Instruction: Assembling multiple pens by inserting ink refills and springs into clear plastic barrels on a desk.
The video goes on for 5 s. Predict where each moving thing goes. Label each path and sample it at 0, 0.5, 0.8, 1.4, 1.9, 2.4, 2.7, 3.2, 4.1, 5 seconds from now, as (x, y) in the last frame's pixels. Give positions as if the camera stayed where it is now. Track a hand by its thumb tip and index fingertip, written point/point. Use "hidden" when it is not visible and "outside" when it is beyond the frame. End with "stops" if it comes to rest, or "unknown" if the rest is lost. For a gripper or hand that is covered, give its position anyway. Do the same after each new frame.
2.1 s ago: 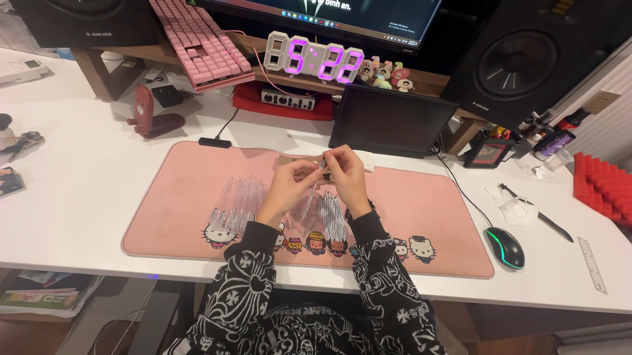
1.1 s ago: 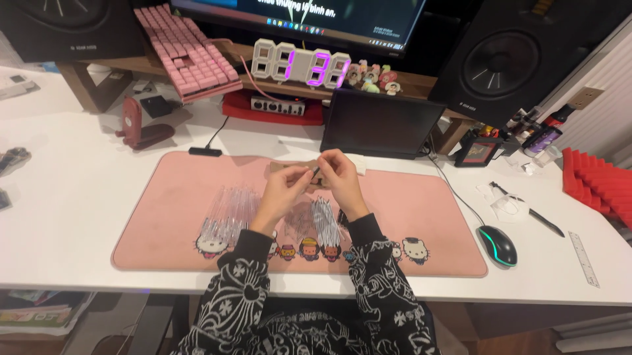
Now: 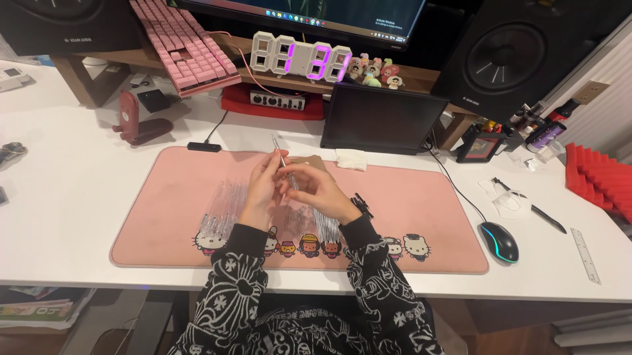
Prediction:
clear pen with black grip: (284, 164) (293, 162) (291, 160) (308, 173) (318, 148) (291, 158) (313, 173) (314, 153) (401, 193) (401, 204)
left hand: (277, 150)/(287, 152) (281, 151)/(289, 149) (289, 154)/(297, 150) (306, 166)/(313, 168) (268, 145)/(291, 151) (290, 155)/(301, 155) (307, 169)/(317, 176) (278, 150)/(292, 149) (256, 171)/(255, 164) (216, 202)/(209, 200)
right hand: (283, 196)/(277, 168) (311, 164)/(292, 162) (310, 166)/(293, 156) (326, 154)/(318, 151) (350, 144)/(343, 141) (320, 159)/(309, 148) (326, 154)/(315, 155) (337, 151)/(330, 148) (405, 206)/(407, 202) (402, 216)/(410, 214)

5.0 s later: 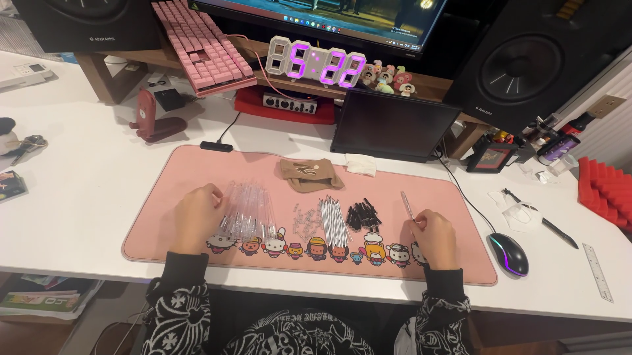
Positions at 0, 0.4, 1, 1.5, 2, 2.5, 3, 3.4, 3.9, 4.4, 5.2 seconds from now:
brown cloth with logo: (311, 175) (311, 175) (311, 175) (319, 174) (321, 169) (323, 164) (329, 164) (322, 163) (334, 162) (327, 160) (345, 160)
clear plastic pen barrel: hidden hidden (219, 166) (270, 157) (309, 147) (318, 168) (340, 156) (335, 148) (343, 162) (338, 151) (338, 169)
left hand: (227, 201)/(220, 199) (221, 202)/(217, 204) (214, 174)/(210, 171) (264, 170)/(264, 163) (301, 163)/(305, 159) (319, 170)/(317, 164) (328, 177)/(324, 174) (325, 172)/(319, 170) (333, 179)/(329, 180) (334, 179)/(331, 173) (325, 173)/(330, 178)
right hand: (411, 224)/(419, 222) (412, 223)/(421, 222) (364, 186)/(370, 179) (287, 176)/(288, 169) (330, 154)/(330, 147) (320, 160)/(317, 156) (339, 153)/(333, 149) (331, 157)/(323, 155) (349, 148)/(340, 145) (341, 151)/(333, 149) (367, 145)/(362, 140)

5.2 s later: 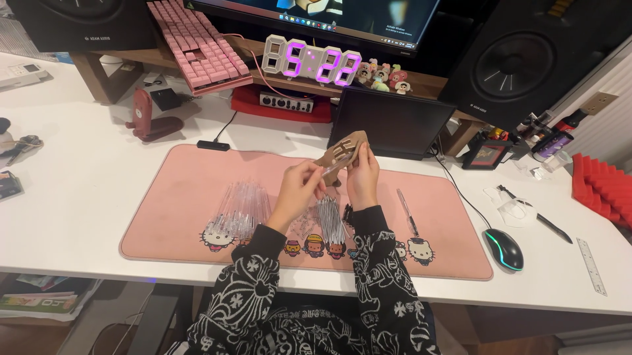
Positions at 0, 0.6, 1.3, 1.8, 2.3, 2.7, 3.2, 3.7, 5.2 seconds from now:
brown cloth with logo: (341, 156) (321, 156) (326, 163) (313, 166) (320, 162) (320, 160) (323, 157) (330, 158) (333, 158)
clear plastic pen barrel: (334, 167) (335, 144) (319, 155) (288, 152) (309, 167) (317, 171) (332, 153) (332, 165) (333, 167)
left hand: (322, 170)/(326, 175) (324, 170)/(321, 164) (297, 155)/(305, 157) (295, 150)/(296, 146) (302, 159)/(313, 165) (315, 166)/(321, 174) (321, 173)/(324, 179) (325, 178)/(325, 184) (327, 182)/(323, 181)
right hand: (363, 142)/(358, 138) (329, 150)/(323, 148) (344, 143)/(338, 143) (320, 153)/(315, 151) (327, 151)/(321, 149) (327, 152)/(320, 150) (336, 150)/(327, 149) (349, 148)/(341, 146) (353, 144)/(343, 142)

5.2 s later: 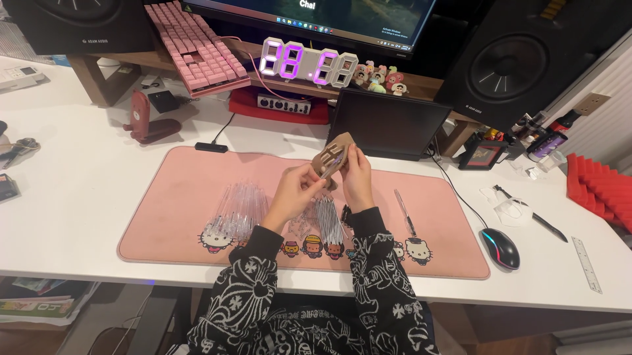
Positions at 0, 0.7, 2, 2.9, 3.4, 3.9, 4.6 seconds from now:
brown cloth with logo: (332, 159) (333, 158) (320, 158) (315, 158) (308, 177) (301, 176) (309, 171)
clear plastic pen barrel: (332, 168) (333, 166) (330, 153) (322, 150) (302, 153) (282, 153) (285, 168)
left hand: (325, 183)/(321, 182) (327, 183)/(322, 182) (322, 171)/(321, 179) (324, 168)/(323, 180) (306, 155)/(307, 152) (270, 144)/(276, 143) (281, 150)/(288, 154)
right hand: (351, 145)/(341, 143) (351, 146)/(343, 144) (331, 150)/(325, 153) (320, 156)/(310, 160) (308, 166)/(306, 175) (305, 169)/(304, 176) (319, 157)/(316, 161)

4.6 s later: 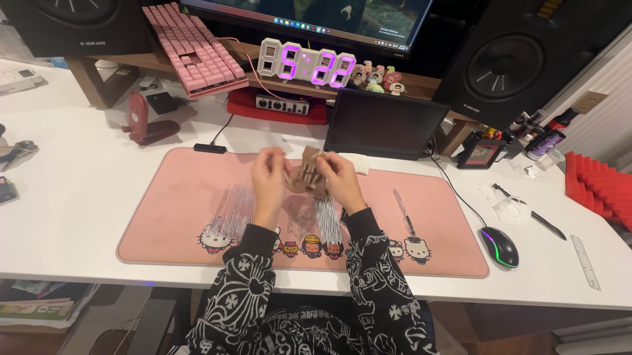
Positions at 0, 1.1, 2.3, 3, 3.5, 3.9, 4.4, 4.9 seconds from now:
brown cloth with logo: (307, 173) (294, 168) (300, 171) stops
clear plastic pen barrel: (283, 170) (269, 144) (264, 147) (264, 145) (280, 150) (282, 151) (286, 154) (304, 159)
left hand: (279, 151)/(286, 155) (267, 152)/(264, 145) (262, 142)/(263, 137) (258, 137)/(261, 135) (270, 148)/(270, 146) (271, 149)/(272, 145) (276, 151)/(277, 146) (298, 162)/(292, 160)
right hand: (317, 159)/(314, 163) (300, 183)/(296, 173) (291, 200)/(294, 197) (298, 190)/(298, 187) (318, 162)/(318, 154) (319, 160)/(318, 153) (319, 160)/(318, 154) (334, 153)/(331, 147)

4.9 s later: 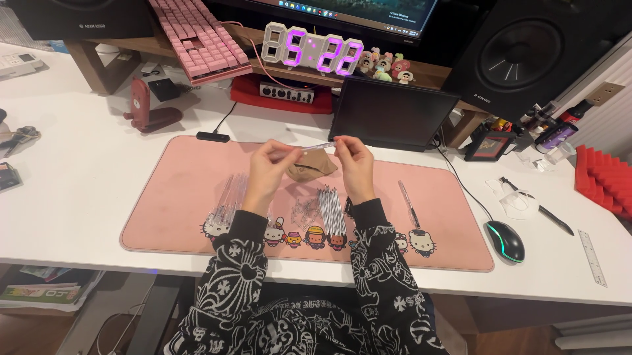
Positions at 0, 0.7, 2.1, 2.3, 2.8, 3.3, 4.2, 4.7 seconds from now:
clear plastic pen barrel: (307, 148) (323, 159) (277, 148) (274, 141) (221, 147) (199, 181) (201, 192) (202, 199)
white ink refill: hidden hidden hidden hidden hidden hidden (323, 171) (271, 153)
left hand: (302, 151)/(295, 148) (319, 170)/(317, 167) (277, 139)/(274, 138) (277, 139)/(274, 138) (229, 150)/(222, 143) (206, 186)/(197, 182) (235, 168)/(233, 168) (254, 151)/(261, 153)
right hand: (338, 142)/(335, 136) (340, 141)/(337, 131) (304, 171)/(303, 166) (324, 179)/(325, 178) (347, 215)/(350, 221) (349, 215)/(352, 222) (329, 198)/(334, 199) (279, 162)/(282, 159)

